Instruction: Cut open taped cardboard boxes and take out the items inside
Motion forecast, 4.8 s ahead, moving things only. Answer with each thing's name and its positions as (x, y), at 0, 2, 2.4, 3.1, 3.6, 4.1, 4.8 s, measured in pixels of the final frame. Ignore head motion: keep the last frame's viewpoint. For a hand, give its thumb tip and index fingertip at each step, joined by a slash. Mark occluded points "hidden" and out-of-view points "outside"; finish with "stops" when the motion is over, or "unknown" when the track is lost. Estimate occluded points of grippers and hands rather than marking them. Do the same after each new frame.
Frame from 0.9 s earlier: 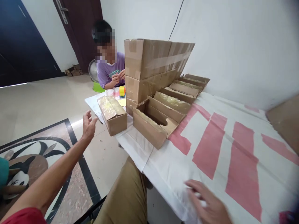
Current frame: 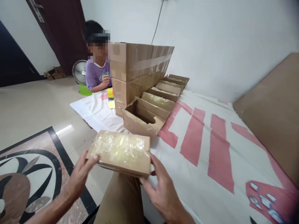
small cardboard box with yellowish tape: (120, 154) (193, 172) (194, 172) (184, 184) (202, 190) (197, 191) (195, 193)
open empty cardboard box: (144, 119) (149, 114) stops
green utility knife: hidden outside outside outside outside (216, 178) (190, 164)
left hand: (95, 152)/(97, 147) (153, 126)/(138, 114) (155, 125)/(140, 113) (170, 174)/(158, 152) (168, 157)/(167, 145) (165, 159)/(164, 145) (163, 159)/(162, 146)
right hand: (143, 175)/(147, 153) (209, 201)/(213, 188) (209, 202)/(212, 191) outside/(223, 217) outside (218, 182)/(205, 172) (192, 168)/(190, 168)

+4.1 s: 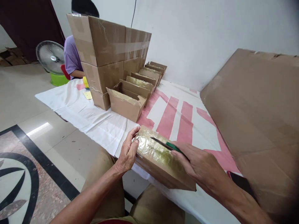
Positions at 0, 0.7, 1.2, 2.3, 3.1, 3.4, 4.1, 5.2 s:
small cardboard box with yellowish tape: (161, 160) (160, 161) (160, 162) (164, 161) (165, 168) (162, 167) (162, 164) (165, 158)
green utility knife: (172, 147) (156, 140) (152, 139) hidden (204, 196) stops
red and clear snack packet: hidden hidden hidden hidden (163, 158) (163, 158) (163, 158) (226, 124)
left hand: (138, 139)/(138, 127) (136, 139)/(137, 128) (136, 140)/(135, 128) (136, 140)/(140, 133) (138, 153)/(130, 153) (136, 154)/(130, 154) (136, 153)/(131, 154) (117, 153)/(122, 129)
right hand: (175, 150)/(168, 145) (159, 144)/(159, 144) (160, 144)/(159, 146) unknown

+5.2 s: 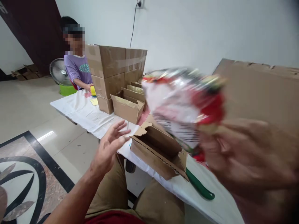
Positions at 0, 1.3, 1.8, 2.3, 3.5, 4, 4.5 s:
small cardboard box with yellowish tape: (159, 151) (159, 151) (159, 151) (159, 151) (115, 126) (112, 126) (110, 123)
red and clear snack packet: (183, 109) (104, 105) (117, 114) (134, 114) stops
left hand: (122, 135)/(125, 122) (75, 110)/(77, 96) (107, 115)/(106, 110) (111, 120)/(103, 111) (94, 126)/(94, 120) (101, 132)/(92, 125) (102, 134)/(89, 126)
right hand: (186, 139)/(183, 136) (132, 100)/(137, 91) unknown

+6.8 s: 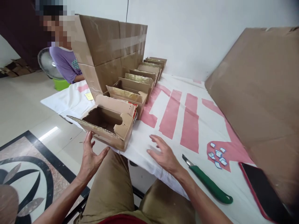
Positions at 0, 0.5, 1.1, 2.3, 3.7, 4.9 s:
small cardboard box with yellowish tape: (107, 123) (110, 123) (113, 119) (123, 107) (119, 108) (119, 108)
worn taped cardboard box with printed flaps: hidden hidden hidden (89, 102) (89, 103) (99, 143)
left hand: (108, 146)/(91, 130) (111, 143)/(94, 128) (116, 137)/(100, 123) (127, 123)/(112, 111) (74, 92)/(68, 90) (80, 146)/(78, 139)
right hand: (149, 150)/(148, 137) (125, 149)/(133, 126) (130, 144)/(134, 126) (132, 141)/(134, 127) (115, 135)/(110, 128) (122, 190)/(128, 157)

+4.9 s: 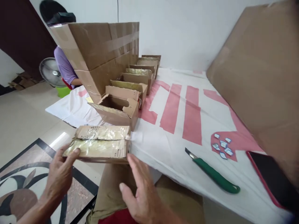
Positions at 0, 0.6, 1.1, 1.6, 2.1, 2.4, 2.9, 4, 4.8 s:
green utility knife: (213, 173) (213, 173) (213, 173) (213, 173) (213, 173) (213, 173) (209, 173) (182, 142) (168, 137)
worn taped cardboard box with printed flaps: (100, 144) (158, 140) (157, 139) (157, 141) (162, 142) (168, 142) (165, 145) (164, 146) (162, 148)
small blue-edged label: hidden hidden (194, 158) (250, 166) (237, 165) hidden hidden hidden hidden
left hand: (83, 148)/(81, 142) (148, 141)/(137, 131) (144, 141)/(135, 131) (147, 142)/(135, 133) (145, 141)/(136, 133) (143, 139)/(138, 131) (142, 138)/(137, 128) (142, 127)/(147, 121) (140, 129)/(146, 121)
right hand: (125, 186)/(128, 155) (217, 185)/(213, 176) (198, 162)/(192, 161) (256, 170)/(249, 170) (262, 171)/(249, 166) (209, 173)/(203, 157) (209, 174)/(204, 164) (183, 144)/(174, 138) (172, 141)/(176, 141)

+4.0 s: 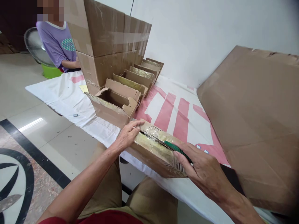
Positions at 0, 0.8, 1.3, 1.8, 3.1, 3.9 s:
green utility knife: (175, 148) (162, 141) (157, 140) (186, 156) (202, 187) (202, 187)
worn taped cardboard box with printed flaps: (156, 149) (154, 151) (153, 151) (159, 149) (161, 151) (160, 158)
left hand: (140, 127)/(145, 122) (136, 129)/(143, 122) (136, 130)/(142, 122) (135, 131)/(141, 122) (134, 136)/(133, 135) (130, 151)/(136, 150)
right hand: (177, 151)/(169, 143) (166, 145)/(169, 147) (163, 144)/(164, 145) (191, 157)/(195, 166) (187, 154)/(182, 144) (178, 133)/(172, 137)

